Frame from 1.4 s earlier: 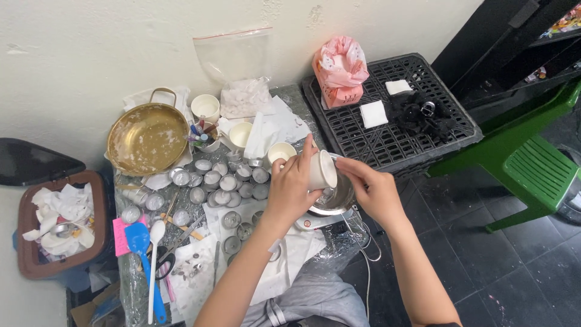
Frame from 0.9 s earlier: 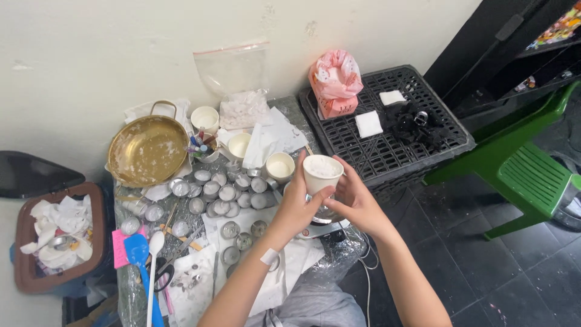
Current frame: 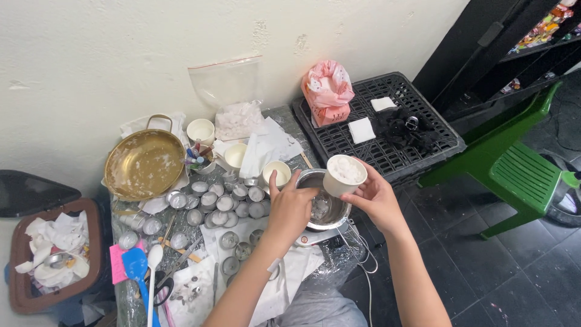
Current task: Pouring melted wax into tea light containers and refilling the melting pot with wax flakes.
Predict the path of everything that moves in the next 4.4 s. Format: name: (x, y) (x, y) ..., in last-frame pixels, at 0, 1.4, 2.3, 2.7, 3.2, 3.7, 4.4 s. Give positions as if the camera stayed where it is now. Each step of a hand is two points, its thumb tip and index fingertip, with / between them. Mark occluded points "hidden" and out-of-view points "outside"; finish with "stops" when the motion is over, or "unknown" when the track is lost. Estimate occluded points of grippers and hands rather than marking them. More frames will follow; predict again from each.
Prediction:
white paper cup: (344, 176) (318, 179) (337, 182) (322, 190) (315, 188) (315, 187) (309, 196)
white lump of wax flakes: (346, 171) (319, 178) (337, 180) (323, 188) hidden hidden (315, 196)
left hand: (308, 195)/(317, 181) (317, 203)/(309, 161) (304, 202)/(314, 175) (324, 212)/(309, 166) (304, 205)/(314, 173) (306, 204)/(310, 171) (310, 214)/(298, 180)
right hand: (343, 199)/(351, 159) (339, 189)/(340, 188) (335, 204)/(346, 164) (326, 216)/(334, 166) (326, 186)/(326, 174) (326, 180)/(322, 175) (331, 199)/(330, 186)

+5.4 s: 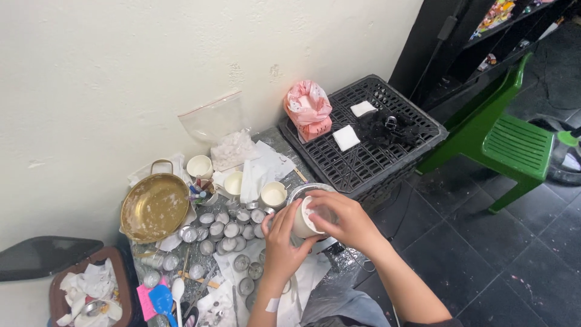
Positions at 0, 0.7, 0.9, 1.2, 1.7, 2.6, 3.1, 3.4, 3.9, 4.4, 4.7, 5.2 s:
white paper cup: (308, 218) (303, 213) (302, 212) (308, 212) (304, 213) (301, 211) (299, 211) (298, 211) (304, 209) (303, 209) (306, 208) (297, 208)
left hand: (322, 238)/(300, 202) (307, 234)/(296, 199) (305, 232)/(292, 198) (308, 232)/(297, 198) (308, 231)/(299, 198) (303, 231)/(292, 197) (296, 229)/(293, 197) (295, 228)/(292, 197) (299, 227)/(301, 196) (302, 227)/(299, 197) (302, 226)/(302, 196) (298, 228)/(289, 196)
right hand: (313, 219)/(311, 206) (316, 213)/(314, 203) (313, 221)/(310, 207) (309, 228)/(308, 212) (310, 221)/(310, 210) (315, 212)/(313, 204) (311, 217)/(311, 209) (315, 212)/(316, 205) (314, 212)/(313, 202) (314, 214)/(314, 203) (315, 212)/(317, 201) (319, 203)/(319, 199)

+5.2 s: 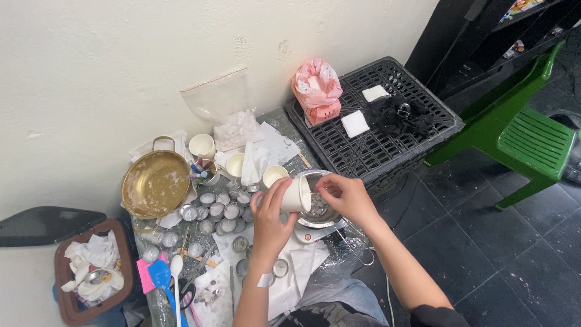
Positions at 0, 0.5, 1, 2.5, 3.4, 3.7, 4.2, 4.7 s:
white paper cup: (297, 194) (303, 199) (297, 198) (314, 199) (326, 195) (331, 203) (308, 201) (313, 199)
white lump of wax flakes: (305, 195) (304, 197) (303, 199) (314, 198) (327, 194) (332, 202) (307, 199) (313, 198)
left hand: (297, 214)/(290, 182) (301, 218)/(299, 185) (299, 217)/(289, 183) (322, 211)/(302, 180) (318, 215)/(302, 181) (319, 218)/(313, 189) (330, 221)/(292, 175) (326, 219)/(292, 171)
right hand: (320, 191)/(320, 187) (314, 199)/(315, 190) (318, 200)/(316, 190) (304, 222)/(307, 182) (318, 220)/(321, 177) (316, 225)/(329, 187) (310, 247)/(310, 176) (321, 223)/(318, 180)

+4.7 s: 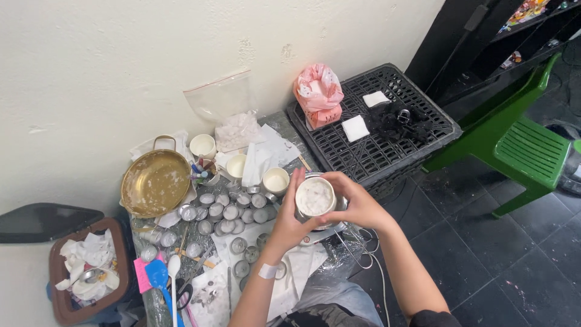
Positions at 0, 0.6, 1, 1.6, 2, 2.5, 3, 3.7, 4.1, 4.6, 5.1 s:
white paper cup: (315, 198) (335, 192) (334, 186) (334, 177) (334, 197) (338, 191) stops
white lump of wax flakes: (315, 197) hidden hidden (331, 176) (332, 198) (333, 193) hidden hidden hidden (325, 191) (327, 193)
left hand: (327, 218)/(295, 170) (295, 220)/(280, 191) (295, 220)/(285, 200) (306, 215)/(308, 202) (331, 211)/(328, 184) (335, 203)/(324, 182) (324, 192)/(320, 179) (322, 199)/(318, 175) (326, 202)/(324, 193) (329, 203)/(324, 188) (333, 204)/(327, 189)
right hand: (322, 222)/(319, 180) (334, 207)/(333, 174) (334, 200)/(333, 170) (353, 180)/(335, 161) (355, 198)/(328, 176) (355, 193)/(334, 171) (339, 195)/(328, 171) (336, 192)/(329, 169) (339, 195)/(329, 172) (342, 191)/(330, 171) (346, 192)/(329, 173)

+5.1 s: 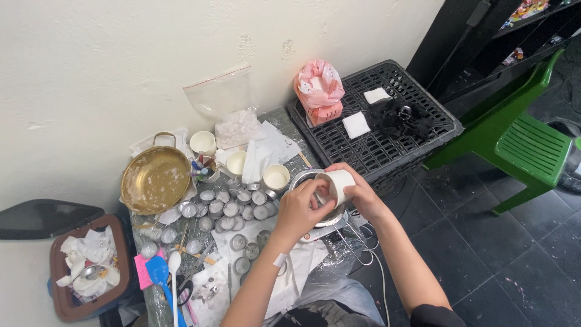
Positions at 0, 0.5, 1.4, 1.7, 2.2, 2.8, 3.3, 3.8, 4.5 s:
white paper cup: (337, 187) (341, 183) (340, 187) (334, 187) (332, 184) (325, 187) stops
white lump of wax flakes: (327, 191) (339, 183) (330, 189) hidden hidden hidden hidden hidden hidden
left hand: (334, 202)/(327, 187) (325, 192)/(329, 186) (337, 214)/(336, 201) (315, 195)/(320, 177) (319, 187)/(325, 175) (307, 175)/(325, 174) (322, 187)/(322, 172) (317, 182)/(320, 171) (306, 176)/(320, 172)
right hand: (346, 190)/(329, 171) (361, 177)/(334, 177) (348, 187)/(335, 169) (330, 195)/(332, 169) (330, 192)/(328, 165) (321, 203)/(325, 165) (330, 187)/(321, 170) (328, 186)/(328, 161) (331, 188)/(330, 154)

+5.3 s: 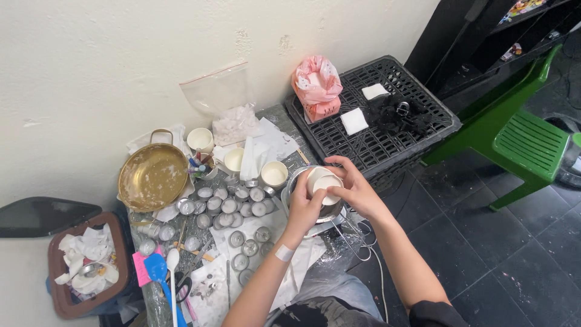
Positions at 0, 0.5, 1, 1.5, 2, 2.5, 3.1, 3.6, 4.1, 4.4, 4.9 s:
white paper cup: (325, 185) (324, 184) (322, 185) (327, 187) (327, 176) (330, 173) (332, 174) (334, 172) (334, 173) (339, 171) (343, 170)
left hand: (323, 189)/(318, 170) (320, 182)/(316, 167) (299, 172)/(317, 170) (308, 176)/(322, 177) (305, 175)/(318, 169) (304, 175)/(315, 169) (305, 173)/(321, 172) (307, 174)/(323, 172) (323, 196)/(315, 171) (325, 195)/(318, 171) (328, 190)/(318, 172)
right hand: (329, 190)/(326, 161) (330, 188)/(329, 158) (331, 184)/(328, 159) (334, 176)/(327, 161) (338, 169)/(331, 153) (327, 186)/(332, 153) (330, 183)/(332, 153) (333, 180)/(334, 153) (335, 179)/(334, 156) (346, 168)/(337, 159) (359, 161)/(339, 163)

